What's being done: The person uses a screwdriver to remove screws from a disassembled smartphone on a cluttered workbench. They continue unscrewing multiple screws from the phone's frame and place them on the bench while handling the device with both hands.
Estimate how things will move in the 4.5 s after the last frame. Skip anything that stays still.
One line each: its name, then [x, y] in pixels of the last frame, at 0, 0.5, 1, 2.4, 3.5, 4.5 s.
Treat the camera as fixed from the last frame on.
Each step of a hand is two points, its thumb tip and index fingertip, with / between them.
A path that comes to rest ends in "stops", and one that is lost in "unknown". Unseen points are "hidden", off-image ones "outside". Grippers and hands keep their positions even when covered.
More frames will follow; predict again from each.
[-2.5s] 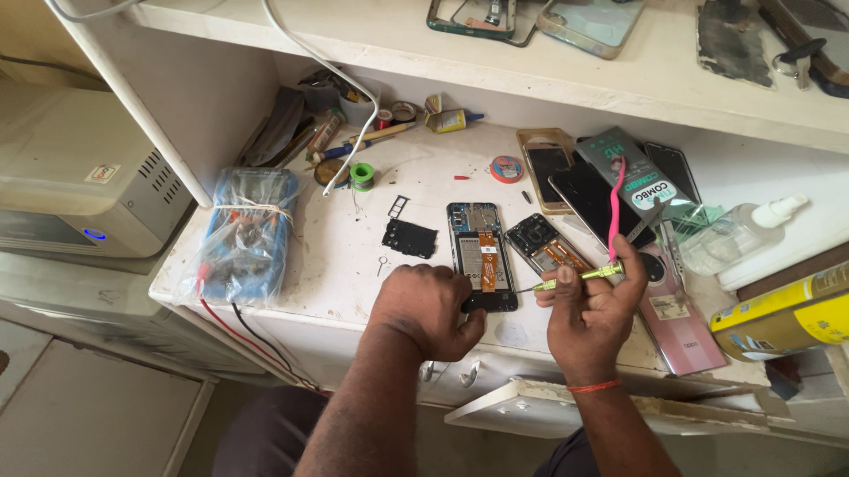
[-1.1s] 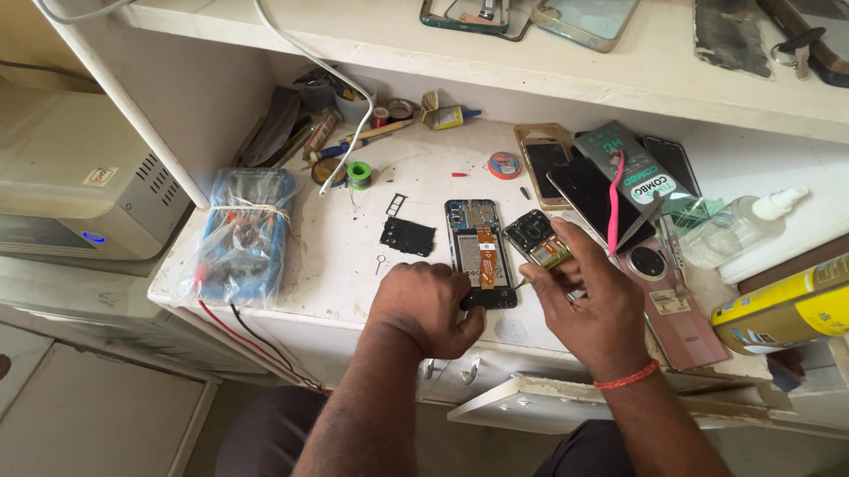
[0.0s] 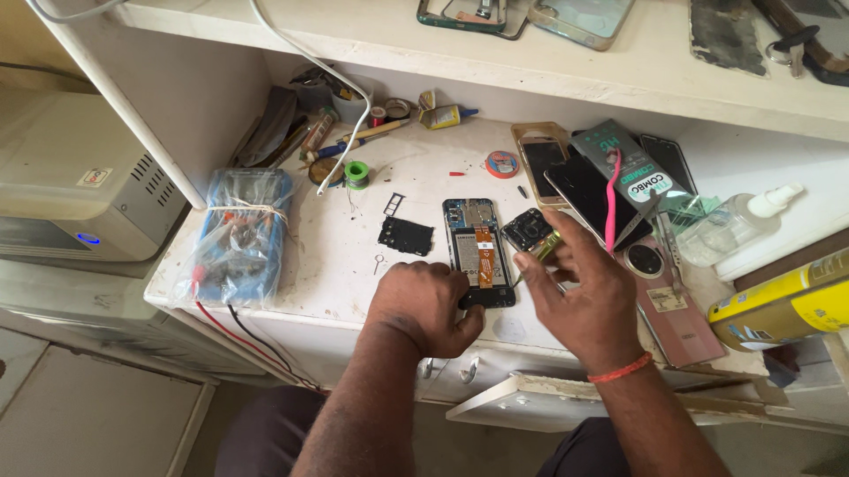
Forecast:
yellow-green precision screwdriver: [537, 260] [539, 259] [540, 261] [538, 258] [539, 256] [562, 284]
left hand: [473, 313]/[448, 305] [474, 313]/[447, 306] [474, 311]/[447, 305] [475, 312]/[447, 306] [473, 313]/[446, 307] [433, 293]/[416, 291]
right hand: [524, 261]/[547, 212] [526, 261]/[546, 205] [523, 265]/[550, 209] [524, 263]/[542, 221] [526, 266]/[545, 224] [551, 282]/[573, 280]

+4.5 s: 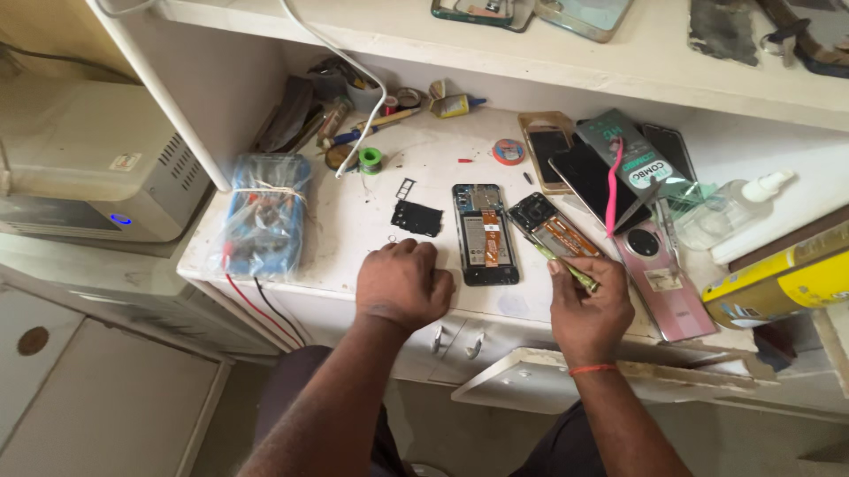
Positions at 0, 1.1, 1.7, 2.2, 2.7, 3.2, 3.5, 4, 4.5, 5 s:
yellow-green precision screwdriver: [564, 266] [518, 273] [508, 279] [508, 276] stops
left hand: [441, 274]/[425, 272] [436, 262]/[420, 270] [438, 261]/[423, 271] [438, 259]/[425, 270] [440, 259]/[426, 270] stops
right hand: [553, 264]/[575, 263] [524, 288]/[506, 269] [487, 284]/[484, 275] [489, 276]/[493, 268] [495, 276]/[498, 270] [492, 275]/[494, 268] [494, 274]/[498, 269] [493, 282]/[493, 272] [489, 278]/[495, 271] [496, 275]/[497, 267]

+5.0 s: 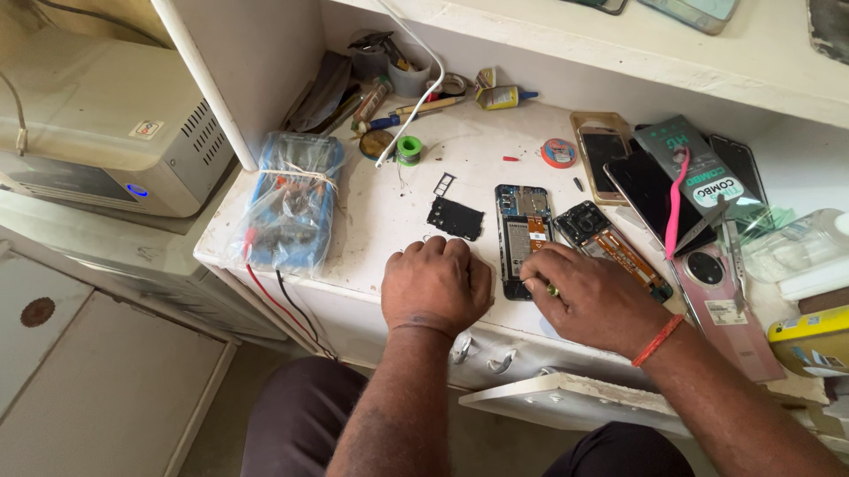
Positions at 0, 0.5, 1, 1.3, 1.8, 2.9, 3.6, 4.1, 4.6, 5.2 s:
yellow-green precision screwdriver: [550, 290] [569, 280] [595, 307] [591, 304] [592, 303] [645, 288] [647, 262] [624, 273] [630, 280] [623, 281]
right hand: [530, 287]/[532, 278] [548, 275]/[548, 269] [572, 304]/[572, 295] [565, 300]/[565, 292] [566, 299]/[563, 291] [653, 241]/[630, 232] [646, 259]/[638, 257] [627, 267]/[703, 242] [631, 275]/[692, 251] [621, 275]/[677, 252]

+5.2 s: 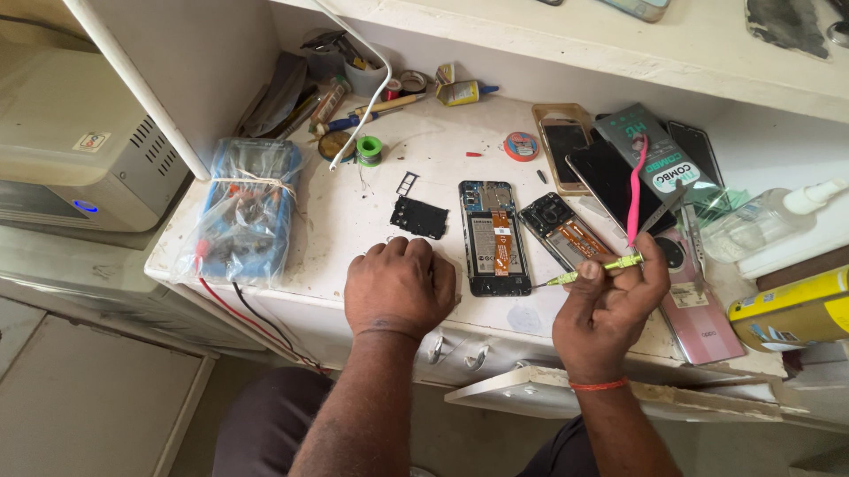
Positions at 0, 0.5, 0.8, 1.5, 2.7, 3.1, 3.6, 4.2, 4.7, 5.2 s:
yellow-green precision screwdriver: [592, 270] [588, 276] [570, 270] [557, 268] [554, 260] [558, 262] [541, 252] [519, 246] [511, 213] [447, 200]
opened smartphone with battery and orange flex cable: [494, 238] [494, 238] [494, 238] [494, 238] [494, 238] [494, 238] [494, 239] [503, 249] [509, 278] [509, 278]
left hand: [437, 260]/[420, 275] [440, 260]/[423, 272] [439, 259]/[422, 275] [439, 260]/[422, 273] [439, 260]/[422, 274] [438, 260]/[422, 273] [440, 261]/[424, 273] [441, 261]/[425, 274] [446, 263]/[428, 273] [452, 266]/[429, 248]
right hand: [589, 265]/[641, 239] [582, 276]/[632, 244] [568, 276]/[601, 230] [545, 276]/[568, 229] [551, 266]/[555, 219] [555, 267]/[563, 220] [519, 261]/[528, 239] [494, 289]/[516, 232] [475, 252]/[488, 208] [428, 241]/[447, 217]

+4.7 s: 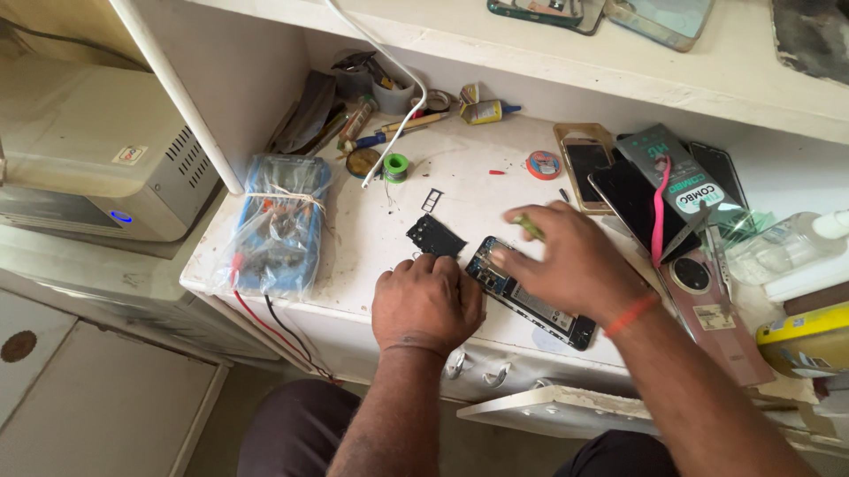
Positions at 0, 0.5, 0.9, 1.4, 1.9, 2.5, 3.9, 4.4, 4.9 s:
yellow-green precision screwdriver: [532, 229] [467, 215] [489, 229] [555, 243] [550, 266] [542, 278] [527, 281] [518, 266] [510, 244]
black plastic motherboard cover: [435, 238] [436, 236] [462, 232] [505, 248] [496, 261] stops
left hand: [466, 278]/[447, 288] [472, 281]/[449, 263] [470, 280]/[452, 290] [468, 278]/[450, 287] [455, 279]/[445, 282] [457, 282]/[446, 285] stops
right hand: [496, 268]/[508, 224] [447, 256]/[467, 232] [476, 240]/[475, 227] [527, 249]/[524, 234] [526, 260]/[522, 240] [519, 270]/[514, 245] [497, 295]/[501, 253] [494, 297]/[498, 257] [496, 296]/[505, 233]

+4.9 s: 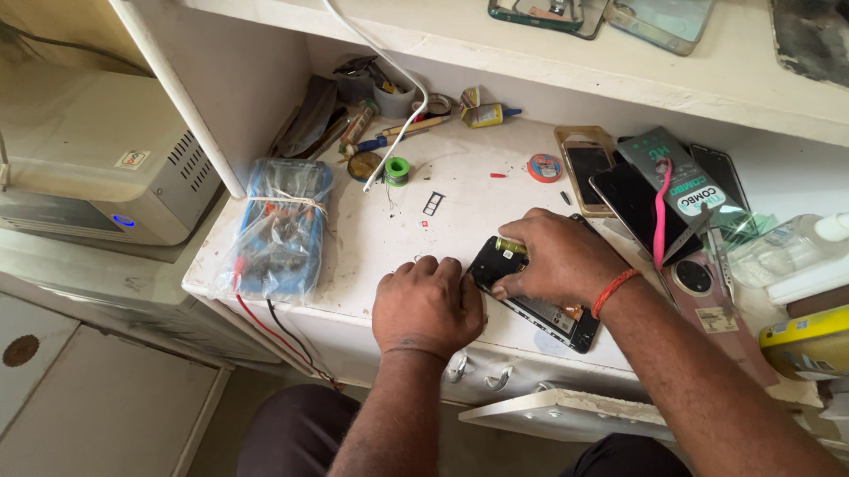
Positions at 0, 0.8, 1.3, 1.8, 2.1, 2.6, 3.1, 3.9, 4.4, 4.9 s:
yellow-green precision screwdriver: [512, 246] [515, 244] [509, 251] [518, 241] [519, 229] [504, 221] [489, 227] [517, 231] [504, 215] [494, 216]
right hand: [498, 299]/[507, 236] [499, 290]/[510, 242] [500, 293]/[503, 251] [503, 269]/[504, 249] [509, 262]/[504, 244] [514, 263]/[522, 245] [480, 265]/[513, 235] [509, 260]/[530, 249] [495, 252]/[512, 245] [482, 255]/[507, 239]

